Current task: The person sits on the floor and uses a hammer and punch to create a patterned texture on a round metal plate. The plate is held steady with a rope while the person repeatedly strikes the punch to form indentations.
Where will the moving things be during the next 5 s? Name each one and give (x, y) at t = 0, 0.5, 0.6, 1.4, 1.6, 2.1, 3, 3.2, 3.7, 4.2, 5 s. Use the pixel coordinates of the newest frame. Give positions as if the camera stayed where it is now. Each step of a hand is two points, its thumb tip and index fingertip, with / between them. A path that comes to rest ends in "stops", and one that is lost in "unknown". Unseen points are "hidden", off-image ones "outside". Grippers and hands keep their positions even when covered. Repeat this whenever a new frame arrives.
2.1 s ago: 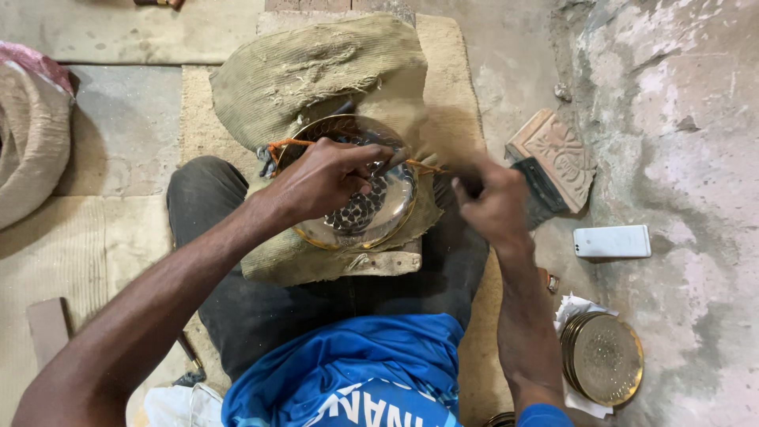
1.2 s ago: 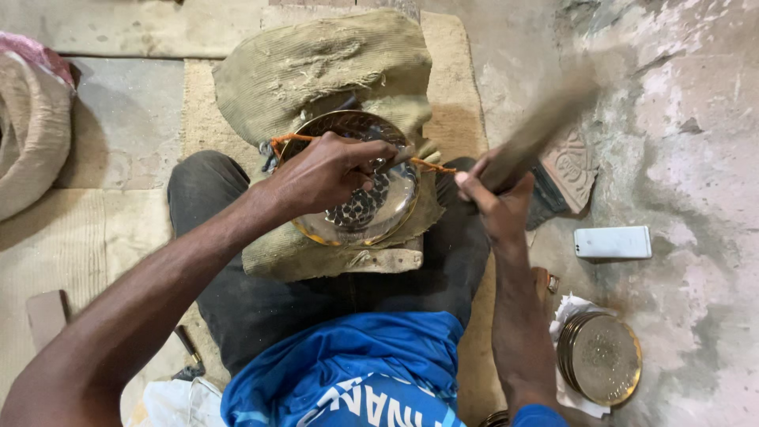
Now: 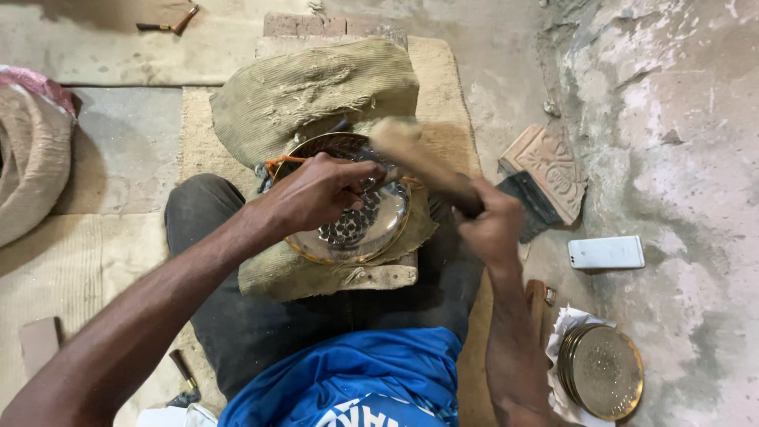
flat wooden mallet stick: (427, 168) (430, 181) (489, 184) (456, 177) (425, 155) (364, 139) (368, 77) (365, 112) (358, 131) (349, 139) (353, 142)
thin metal punch: (377, 179) (376, 181) (379, 181) (316, 164) (322, 168) stops
left hand: (353, 198)/(382, 178) (356, 201)/(387, 174) (354, 201)/(383, 173) (332, 187)/(326, 156) (329, 185)/(329, 162) (335, 187)/(324, 148) (336, 188)/(325, 145) (338, 188)/(326, 149) (338, 190)/(327, 151) (337, 191)/(327, 156) (332, 186)/(327, 147)
right hand: (452, 204)/(458, 186) (457, 224)/(465, 202) (461, 213)/(473, 214) (457, 243)/(476, 207) (452, 226)/(469, 177) (423, 194)/(418, 140) (424, 147)/(424, 93) (420, 163)/(412, 119) (420, 175)/(414, 134) (407, 187)/(395, 137) (416, 187)/(405, 140)

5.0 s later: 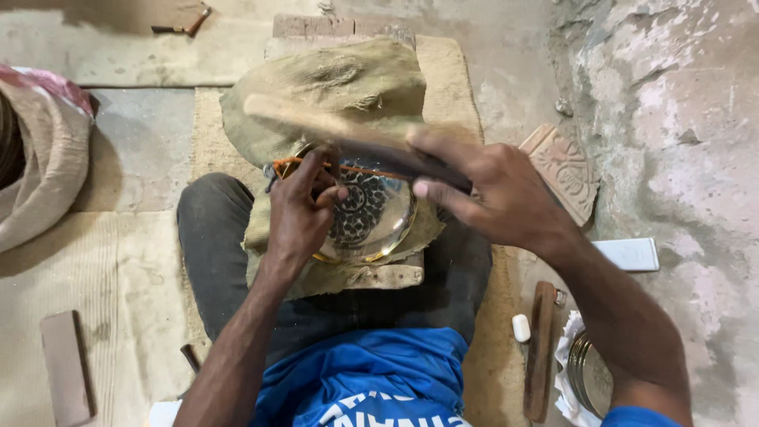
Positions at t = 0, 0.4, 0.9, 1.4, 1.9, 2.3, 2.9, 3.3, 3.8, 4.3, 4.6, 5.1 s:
flat wooden mallet stick: (361, 142) (388, 99) (376, 114) (369, 136) (566, 131) (488, 160) (454, 171) (398, 167) (360, 139) (357, 118) (358, 152) (362, 170)
thin metal punch: (333, 165) (334, 160) (337, 161) (341, 168) (131, 213) (116, 240) (337, 199) (335, 203) (329, 198) (332, 197) stops
left hand: (340, 186)/(335, 147) (343, 187)/(334, 144) (344, 185)/(340, 146) (333, 190)/(341, 149) (174, 215)/(128, 203) (152, 240)/(122, 229) (339, 227)/(340, 189) (339, 229)/(336, 186) (338, 226)/(328, 183) (340, 225)/(330, 181) (341, 225)/(333, 181) (342, 226)/(337, 187)
right hand: (423, 187)/(413, 140) (433, 159)/(431, 101) (434, 174)/(428, 129) (433, 193)/(422, 148) (479, 230)/(508, 187) (447, 234)/(468, 207) (453, 244)/(475, 206) (439, 236)/(448, 182) (424, 199)/(417, 149) (421, 183)/(417, 131) (414, 202)/(400, 166) (420, 211)/(405, 173)

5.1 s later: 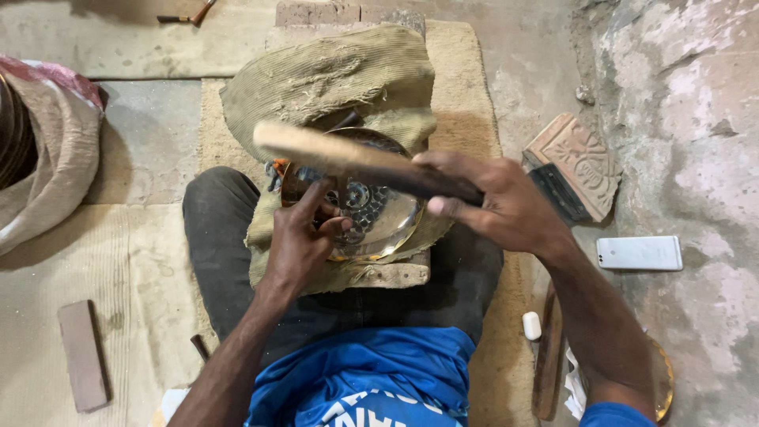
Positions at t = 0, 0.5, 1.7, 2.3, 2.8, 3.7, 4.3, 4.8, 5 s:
flat wooden mallet stick: (368, 164) (366, 124) (392, 147) (393, 160) (406, 143) (416, 131) (410, 157) (419, 171) (466, 178)
thin metal punch: (342, 190) (344, 189) (359, 188) (357, 187) (360, 187) (362, 186) (363, 183) (364, 181) (372, 190)
left hand: (348, 220)/(343, 180) (348, 221)/(343, 177) (349, 215)/(357, 170) (350, 217)/(359, 171) (348, 213)/(359, 168) (352, 216)/(363, 167) (355, 214)/(366, 167) (356, 208)/(371, 168) (357, 213)/(379, 171)
right hand: (427, 207)/(412, 168) (432, 197)/(429, 141) (434, 218)/(444, 165) (442, 217)/(440, 172) (454, 215)/(460, 166) (459, 209)/(467, 154) (452, 218)/(450, 167) (463, 234)/(466, 184) (470, 243)/(472, 225)

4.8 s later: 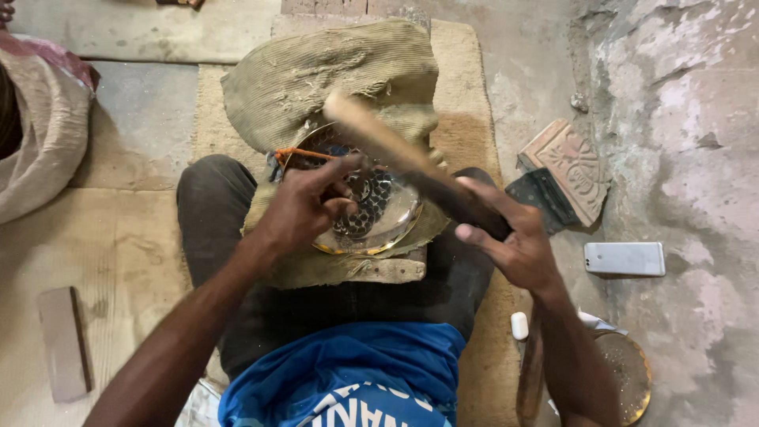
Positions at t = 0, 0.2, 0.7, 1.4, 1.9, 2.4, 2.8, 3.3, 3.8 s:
flat wooden mallet stick: (417, 168) (463, 178) (467, 172) (421, 193) (467, 195) (448, 189) (456, 188) (496, 159) (452, 213)
thin metal punch: (362, 177) (370, 185) (370, 186) (370, 186) (375, 186) (376, 186) (375, 177) (383, 180) (395, 187)
left hand: (352, 203)/(369, 164) (353, 208)/(378, 166) (353, 208)/(376, 163) (351, 210)/(380, 165) (354, 211)/(384, 164) (359, 210)/(389, 164) (360, 205)/(388, 158) (358, 203)/(392, 158) (363, 201)/(407, 171)
right hand: (458, 233)/(464, 183) (464, 242)/(467, 224) (458, 244)/(459, 230) (441, 268)/(444, 243) (454, 260)/(453, 224) (458, 255)/(458, 221) (469, 264)/(471, 229) (470, 244)/(470, 233) (462, 275)/(460, 261)

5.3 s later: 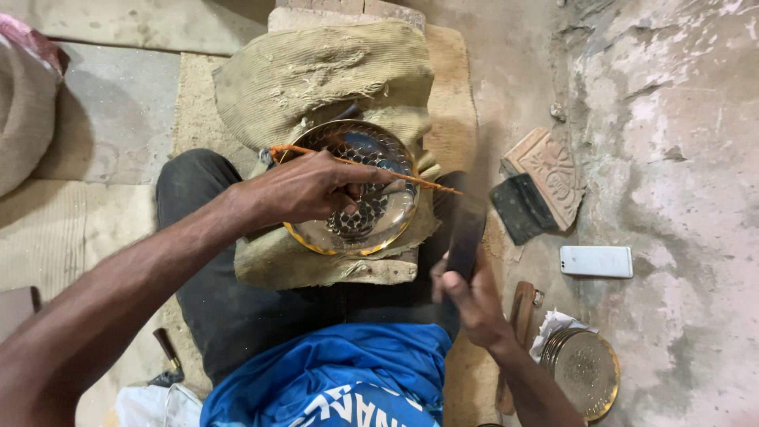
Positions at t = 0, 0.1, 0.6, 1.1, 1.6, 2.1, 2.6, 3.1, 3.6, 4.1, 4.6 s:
flat wooden mallet stick: (471, 213) (426, 214) (462, 220) (422, 221) (424, 222) (439, 230) (443, 217) (473, 213) (427, 210) (466, 220) (449, 227)
right hand: (454, 273)/(449, 255) (435, 284)/(434, 260) (449, 274)/(446, 260) (427, 289)/(442, 252) (429, 293)/(428, 262) (440, 297)/(436, 278) (443, 277)/(438, 253) (436, 272)/(434, 260) (433, 286)/(437, 250) (452, 271)/(448, 255) (439, 289)/(458, 250)

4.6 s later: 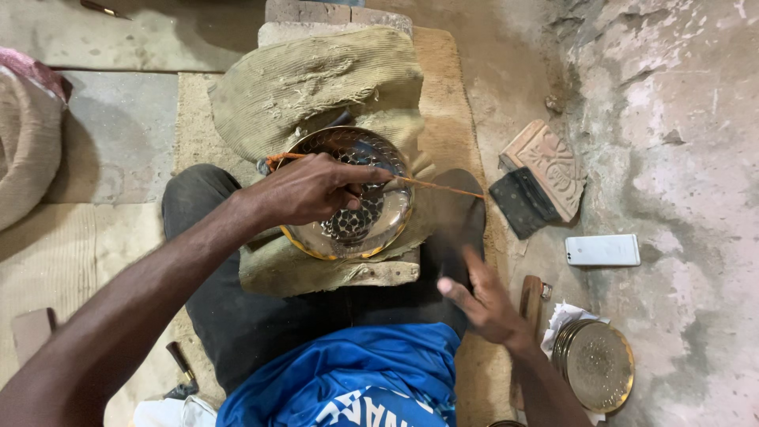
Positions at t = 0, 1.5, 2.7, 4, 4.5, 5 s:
flat wooden mallet stick: (451, 225) (427, 199) (416, 201) (418, 155) (356, 153) (357, 130)
thin metal punch: (387, 187) (114, 198) (181, 168) (332, 184) (321, 182) (323, 178)
left hand: (351, 199)/(394, 173) (149, 199)/(105, 168) (214, 193)/(178, 142) (328, 206)/(333, 164) (336, 205)/(318, 157) (336, 207)/(326, 167)
right hand: (445, 288)/(461, 248) (462, 248)/(471, 209) (441, 253)/(454, 202) (457, 231)/(467, 176) (414, 205)/(407, 155) (423, 186)/(418, 139)

